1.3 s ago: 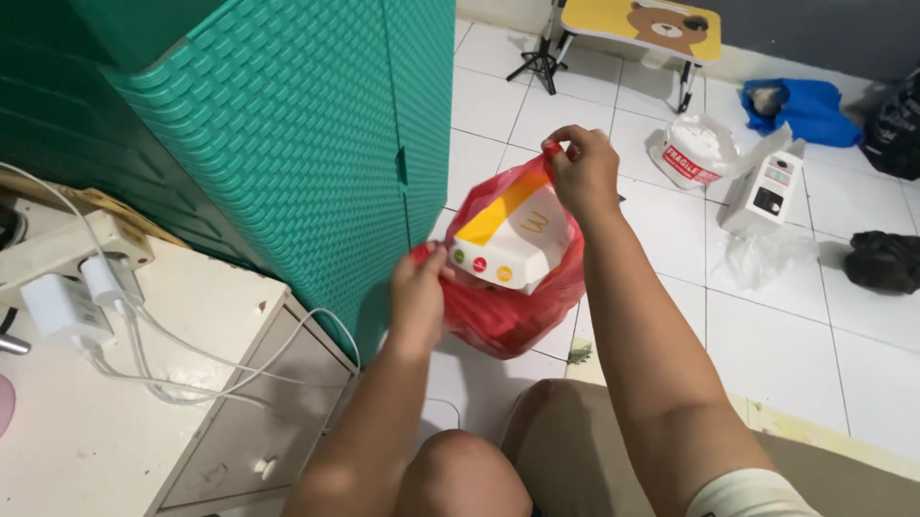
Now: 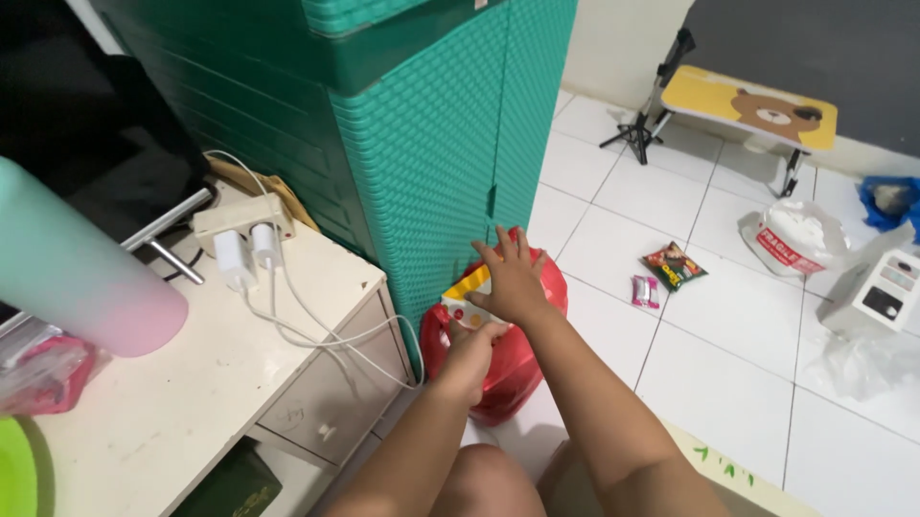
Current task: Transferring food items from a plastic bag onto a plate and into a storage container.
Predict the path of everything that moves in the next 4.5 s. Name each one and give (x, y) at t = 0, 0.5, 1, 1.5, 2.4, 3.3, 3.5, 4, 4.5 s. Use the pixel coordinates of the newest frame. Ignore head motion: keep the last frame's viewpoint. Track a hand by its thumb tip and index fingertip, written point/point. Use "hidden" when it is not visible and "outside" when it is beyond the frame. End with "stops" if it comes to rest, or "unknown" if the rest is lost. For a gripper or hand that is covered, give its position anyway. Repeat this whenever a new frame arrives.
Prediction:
red plastic bag with a food box inside: (496, 337) (503, 332) (517, 301) (517, 301) (517, 301) (517, 301) hidden hidden hidden
lime green plate with fried chicken and wrapped rice: (11, 471) (11, 471) (11, 471) (97, 410) (124, 447) (834, 140) (910, 74) outside outside
left hand: (500, 326)/(473, 315) (500, 311)/(448, 286) (389, 365)/(380, 329) outside outside (688, 18)/(698, 24) outside outside outside
right hand: (470, 304)/(475, 243) (481, 300)/(484, 247) (397, 283)/(401, 227) (118, 409)/(127, 387) (12, 345)/(39, 317) outside outside outside outside

